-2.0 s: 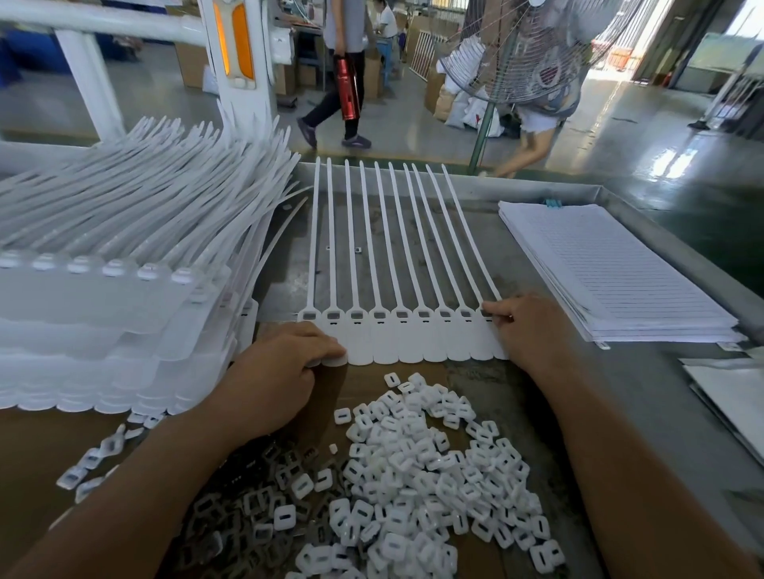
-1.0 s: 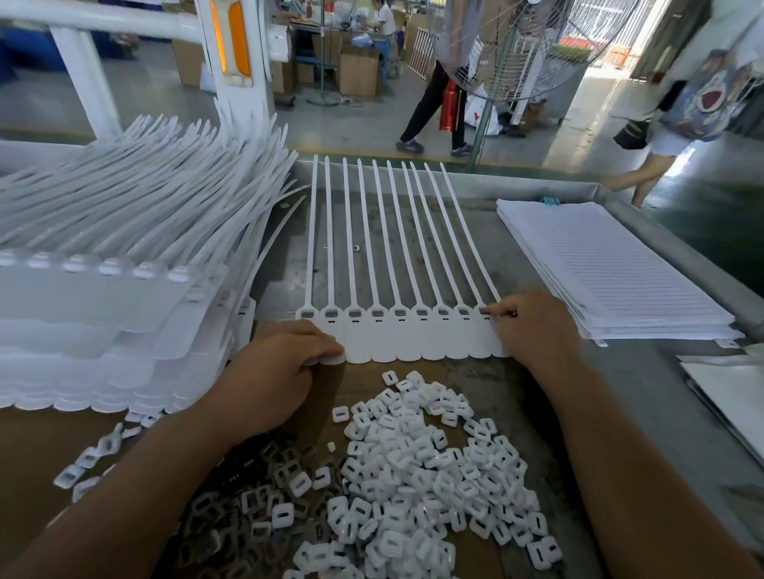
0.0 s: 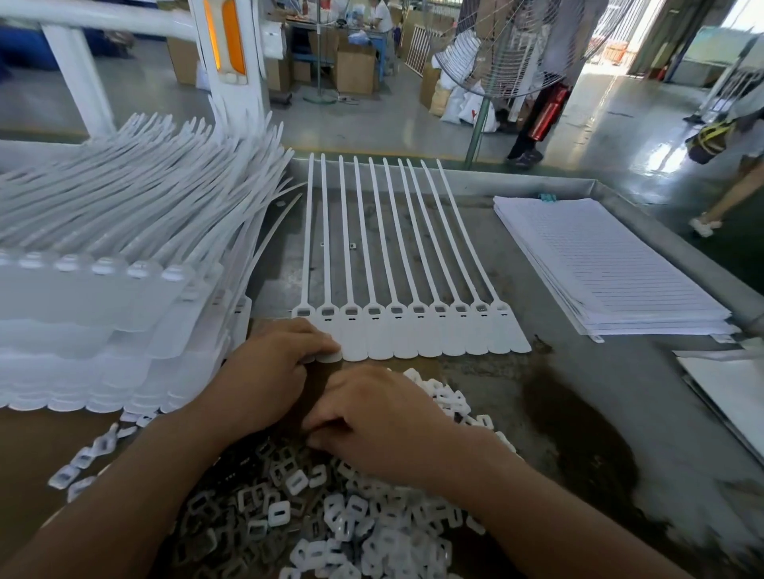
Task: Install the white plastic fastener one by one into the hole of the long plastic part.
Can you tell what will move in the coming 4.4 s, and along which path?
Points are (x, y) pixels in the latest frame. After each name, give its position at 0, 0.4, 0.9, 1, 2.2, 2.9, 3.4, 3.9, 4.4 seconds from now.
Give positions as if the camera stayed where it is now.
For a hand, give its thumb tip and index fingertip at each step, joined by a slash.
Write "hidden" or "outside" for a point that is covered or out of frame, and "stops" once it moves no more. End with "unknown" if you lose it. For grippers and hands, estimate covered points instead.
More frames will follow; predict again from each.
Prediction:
small metal locking clip: hidden hidden (447, 297) (491, 291) (502, 304) hidden hidden hidden hidden
right hand: (301, 426)/(285, 420) (308, 436)/(301, 427) (450, 295)/(436, 291) (487, 289)/(480, 280) (525, 303)/(500, 292) (528, 303)/(500, 296) (516, 306)/(482, 296) (514, 306)/(488, 295) (388, 356)/(376, 352)

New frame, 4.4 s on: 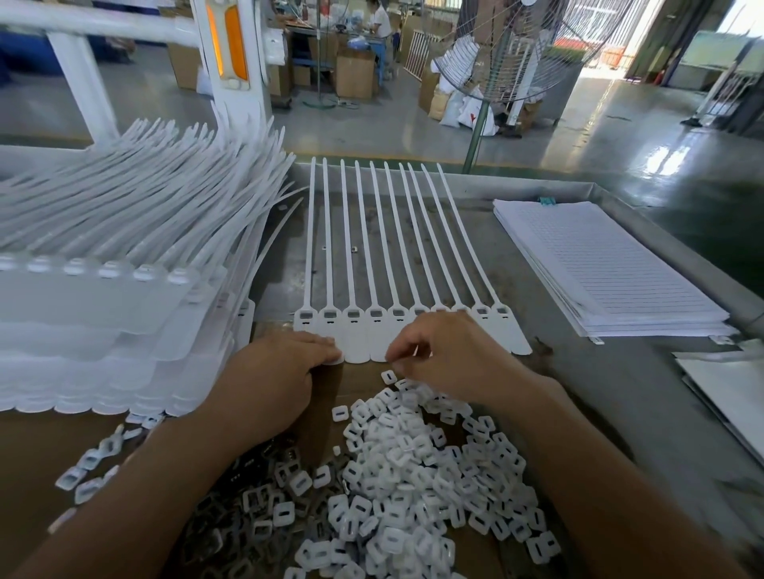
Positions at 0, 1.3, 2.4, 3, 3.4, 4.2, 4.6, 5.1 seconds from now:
white plastic fastener: hidden hidden hidden (380, 396) (359, 325) (327, 312) stops
left hand: (303, 351)/(349, 327) (329, 353)/(360, 338) (319, 354)/(359, 329) (313, 358)/(355, 325) (317, 355)/(357, 328) (318, 360)/(360, 328) (321, 361)/(361, 342) (319, 358)/(359, 332)
right hand: (387, 360)/(376, 356) (309, 300)/(302, 310) (327, 316)/(325, 318) (380, 392)/(373, 387) (355, 327)/(351, 326) (332, 306)/(321, 306) (332, 303)/(337, 302) (338, 302)/(331, 304)

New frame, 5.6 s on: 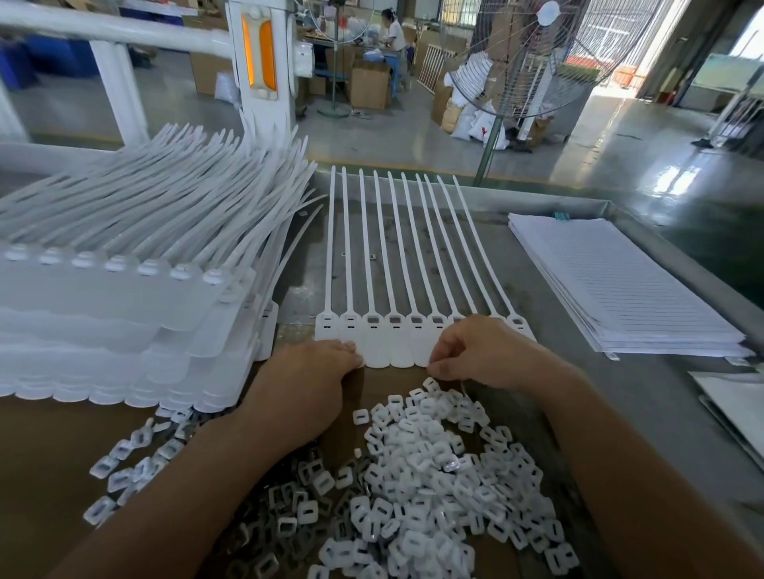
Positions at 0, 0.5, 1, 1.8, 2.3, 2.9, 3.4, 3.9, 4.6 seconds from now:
white plastic fastener: hidden (429, 382) (389, 322) (369, 317) stops
white plastic fastener: hidden hidden hidden hidden hidden hidden (410, 396) (413, 367) (393, 312)
right hand: (422, 372)/(421, 371) (419, 372)/(421, 372) (388, 323)/(380, 322) (371, 315)/(365, 312) (368, 314)/(366, 309) (386, 356)/(387, 355) (405, 387)/(395, 381) (398, 355)/(404, 359) (396, 306)/(386, 308)

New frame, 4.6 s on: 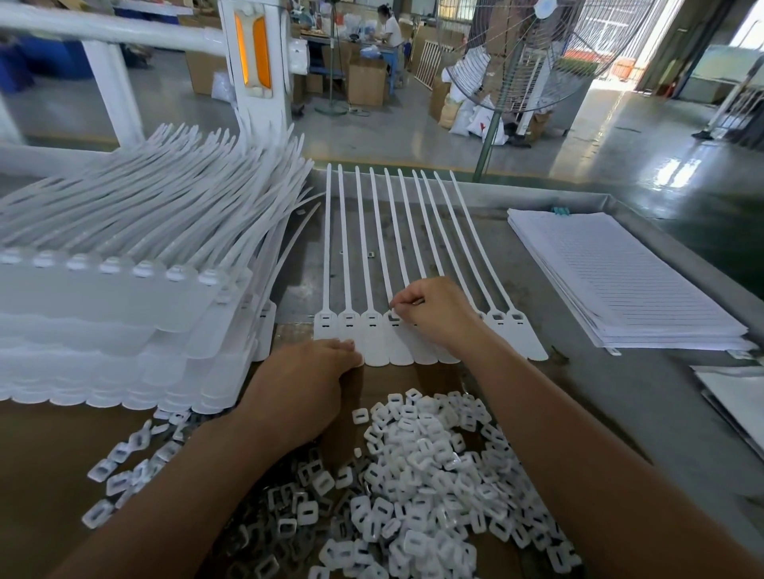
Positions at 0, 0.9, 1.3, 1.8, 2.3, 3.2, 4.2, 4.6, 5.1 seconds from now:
white plastic fastener: hidden hidden hidden hidden (413, 399) (423, 306) (412, 315) stops
right hand: (396, 303)/(385, 305) (386, 314)/(388, 303) (400, 308)/(387, 302) (427, 362)/(424, 356) (404, 389)/(411, 384) (421, 304)/(416, 299) (408, 311)/(405, 303) (410, 306)/(405, 301) (423, 383)/(422, 377)

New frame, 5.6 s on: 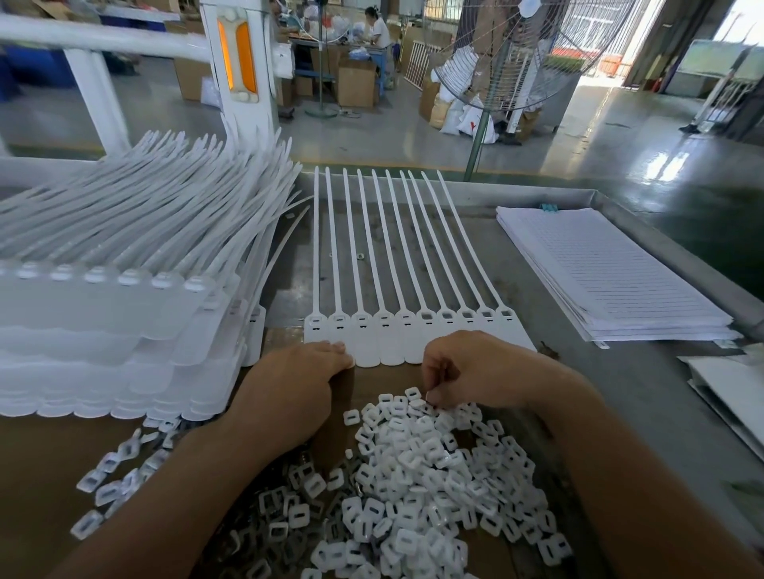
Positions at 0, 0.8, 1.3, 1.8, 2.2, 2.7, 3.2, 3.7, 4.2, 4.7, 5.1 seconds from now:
white plastic fastener: (429, 402) (423, 311) stops
white plastic fastener: hidden hidden hidden hidden hidden (411, 396) (432, 351) (458, 311) (446, 311) stops
right hand: (421, 398)/(424, 392) (428, 305)/(416, 307) (425, 308)/(415, 308) (426, 308)/(421, 304) (426, 318)/(422, 311) (403, 389)/(398, 382) (427, 342)/(431, 341) (451, 315)/(448, 308) (446, 306)/(442, 307) (449, 306)/(441, 307) (451, 310)/(446, 300)

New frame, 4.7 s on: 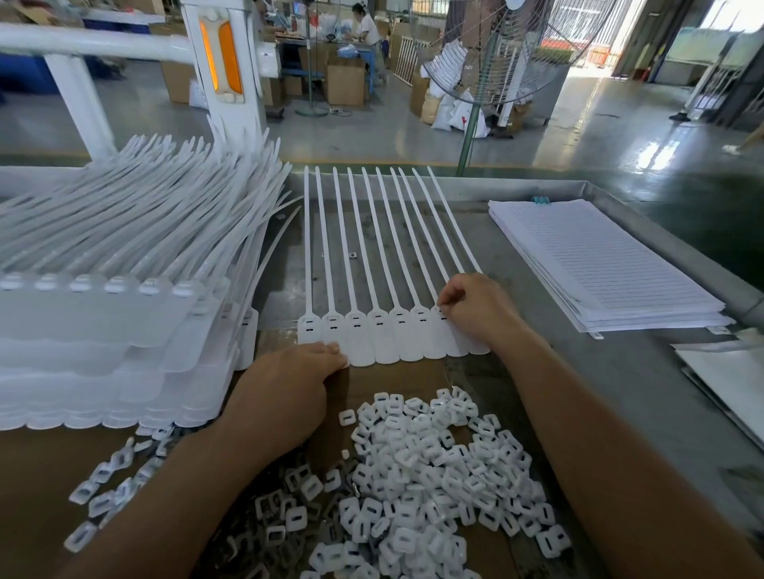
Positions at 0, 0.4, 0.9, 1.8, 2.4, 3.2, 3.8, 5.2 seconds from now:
white plastic fastener: hidden hidden hidden (445, 405) (467, 306) stops
right hand: (443, 302)/(435, 303) (445, 306)/(439, 296) (444, 302)/(439, 298) (431, 399)/(435, 389) (467, 298)/(465, 298) (460, 305)/(452, 303) (459, 301)/(455, 298) (455, 351)/(460, 351)

